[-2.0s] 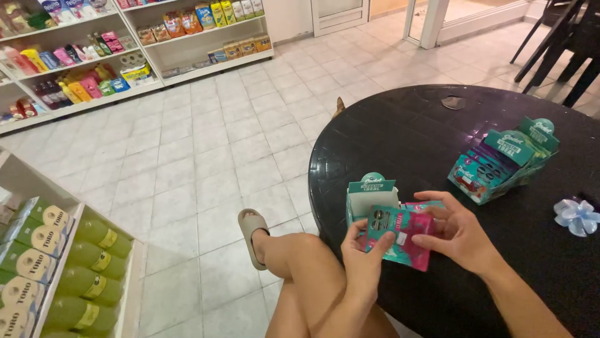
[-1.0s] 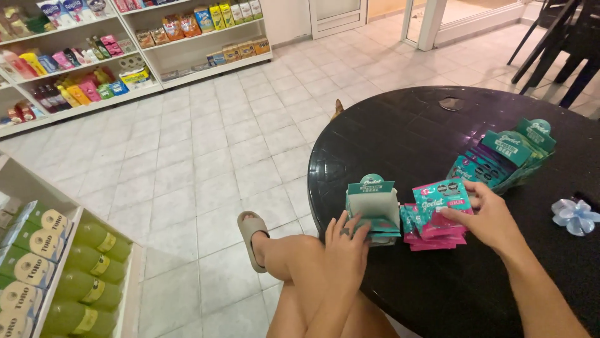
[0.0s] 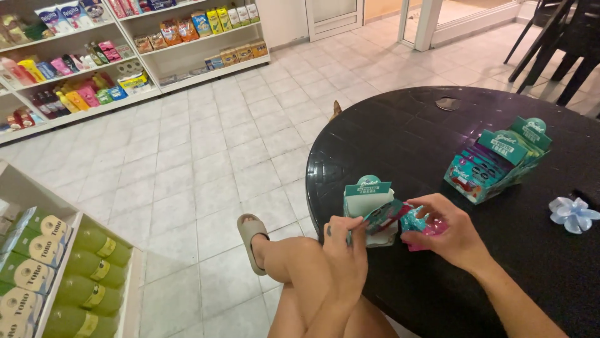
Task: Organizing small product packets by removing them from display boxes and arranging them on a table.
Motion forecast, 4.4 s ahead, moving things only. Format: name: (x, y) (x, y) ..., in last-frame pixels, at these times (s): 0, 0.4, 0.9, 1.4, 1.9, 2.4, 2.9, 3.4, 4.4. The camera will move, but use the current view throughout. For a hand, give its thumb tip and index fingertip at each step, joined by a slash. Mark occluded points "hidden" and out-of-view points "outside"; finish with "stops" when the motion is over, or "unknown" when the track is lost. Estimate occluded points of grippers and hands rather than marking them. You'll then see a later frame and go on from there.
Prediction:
teal and pink packet: (380, 219) (400, 219) (411, 230) (411, 223) (408, 240) (432, 202) (429, 218) (435, 212) (435, 212)
teal and pink packet: hidden hidden hidden hidden hidden hidden hidden (393, 227) (405, 239)
left hand: (360, 223)/(360, 220) (388, 233)/(382, 239) (404, 243)/(408, 246) (378, 231)/(384, 228) (368, 229)/(364, 217) (366, 229)/(363, 213) (357, 229)/(370, 225) (364, 227)/(371, 220) (408, 243)/(402, 230)
right hand: (404, 238)/(407, 204) (423, 217)/(424, 216) (419, 232)/(421, 221) (423, 230)/(435, 229) (404, 252)/(400, 231) (435, 213)/(435, 192) (432, 223)/(443, 201) (404, 244)/(402, 209) (422, 234)/(420, 226)

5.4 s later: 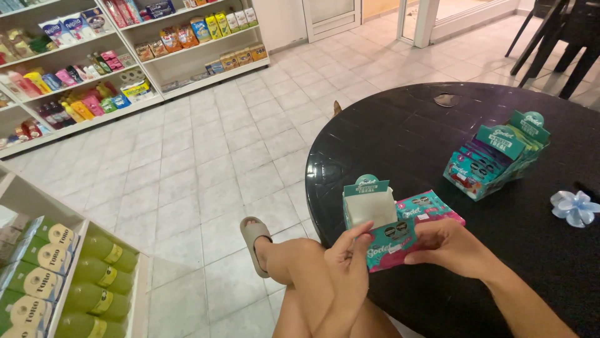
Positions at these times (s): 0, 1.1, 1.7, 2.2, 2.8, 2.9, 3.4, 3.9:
teal cardboard display box: (368, 209) (368, 209) (368, 209) (368, 209) (373, 221) stops
teal and pink packet: (390, 245) (398, 233) (387, 237) (393, 230) (368, 204) (367, 202) (368, 204) (371, 211)
left hand: (365, 235)/(372, 226) (387, 244)/(385, 230) (373, 243)/(374, 231) (379, 240)/(353, 207) (367, 222)/(348, 198) (363, 221)/(347, 201) (358, 219)/(345, 204) (356, 205)/(355, 205)
right hand: (405, 259)/(404, 256) (409, 245)/(403, 233) (414, 240)/(409, 226) (427, 228)/(421, 216) (398, 200)/(389, 189) (389, 191)/(381, 191) (385, 193)/(381, 195) (380, 197)/(389, 198)

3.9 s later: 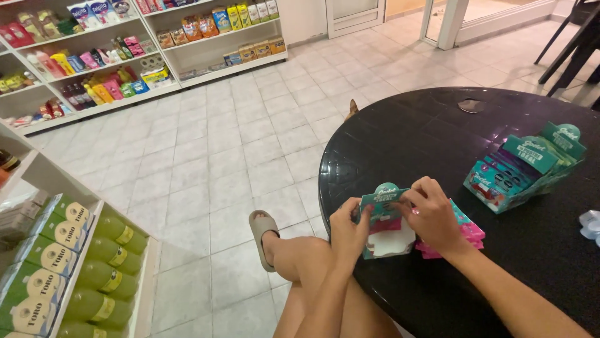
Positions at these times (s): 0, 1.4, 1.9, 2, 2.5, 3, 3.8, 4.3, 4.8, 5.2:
teal and pink packet: (459, 225) (439, 218) (448, 209) (430, 216) (383, 212) stops
left hand: (370, 207)/(370, 207) (364, 206)/(366, 204) (366, 205)/(367, 206) (366, 205)/(365, 208) (358, 210)/(369, 207) (375, 231)/(365, 203) (368, 225)/(366, 209) (375, 246)/(360, 205) (373, 234)/(359, 203) (369, 230)/(359, 202)
right hand: (395, 200)/(405, 202) (445, 199)/(446, 202) (463, 182)/(461, 188) (442, 188)/(443, 193) (398, 201)/(399, 197) (398, 205)/(395, 203) (380, 235)/(369, 229) (382, 243)/(370, 240) (381, 244)/(369, 234) (393, 227)/(376, 221)

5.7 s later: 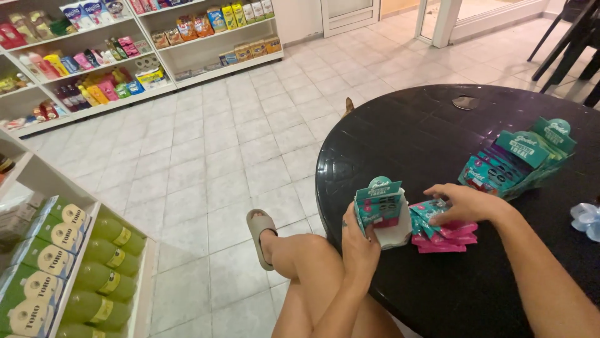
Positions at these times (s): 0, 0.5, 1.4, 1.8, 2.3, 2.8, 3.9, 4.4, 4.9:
teal and pink packet: (441, 217) (445, 212) (380, 206) (382, 208) (382, 213) (382, 213) (383, 213) (382, 212) hidden
teal and pink packet: hidden hidden (443, 232) (443, 232) (443, 232) (443, 232) (436, 219) (433, 227) (384, 211)
right hand: (431, 223)/(424, 193) (437, 222)/(436, 181) (388, 197)/(385, 194) (389, 206)/(390, 202) (392, 208)/(393, 209) (394, 208)/(398, 207) (438, 214)/(432, 201) (431, 214)/(426, 212) (401, 194)/(397, 195)

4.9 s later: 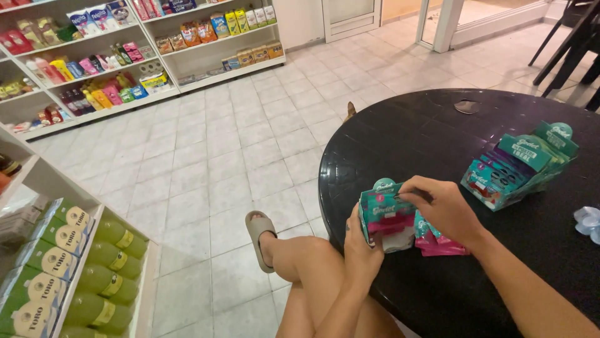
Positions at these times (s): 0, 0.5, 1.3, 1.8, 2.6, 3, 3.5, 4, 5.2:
teal and pink packet: hidden hidden hidden (445, 233) (447, 229) (451, 219) (398, 217) (386, 221) (389, 221)
left hand: (378, 229)/(360, 200) (384, 238)/(356, 201) (382, 236)/(356, 203) (381, 234)/(356, 203) (382, 236)/(356, 203) (382, 235)/(356, 204) (384, 234)/(355, 203) (380, 237)/(355, 202) (389, 239)/(355, 202)
right hand: (404, 196)/(400, 197) (396, 201)/(394, 202) (399, 210)/(398, 213) (408, 197)/(406, 198) (450, 221)/(445, 214) (455, 205)/(451, 210) (419, 204)/(409, 197) (402, 207)/(390, 201) (446, 240)/(433, 212)

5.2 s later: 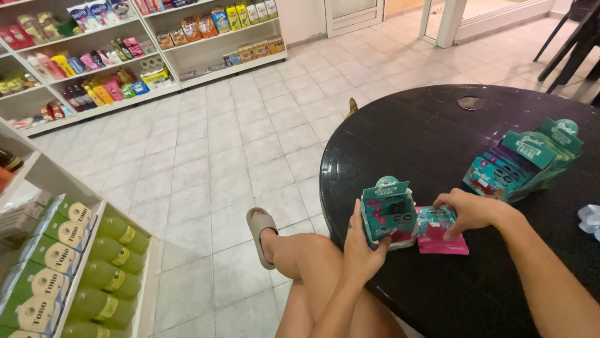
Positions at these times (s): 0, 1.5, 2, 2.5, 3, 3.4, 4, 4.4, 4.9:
teal and pink packet: (440, 227) (436, 214) (448, 198) (393, 215) (392, 223) (391, 223) (394, 226) stops
left hand: (390, 236)/(356, 199) (389, 234)/(357, 200) (388, 235)/(356, 200) (389, 233)/(357, 199) (391, 239)/(357, 200) (391, 241)/(357, 199) (389, 250)/(358, 201) stops
right hand: (448, 238)/(435, 210) (439, 203)/(436, 211) (455, 189)/(454, 192) (406, 204)/(397, 200) (403, 209)/(393, 206) (404, 217)/(402, 220) (405, 217)/(400, 218) (408, 211)/(408, 211) (445, 260)/(430, 207)

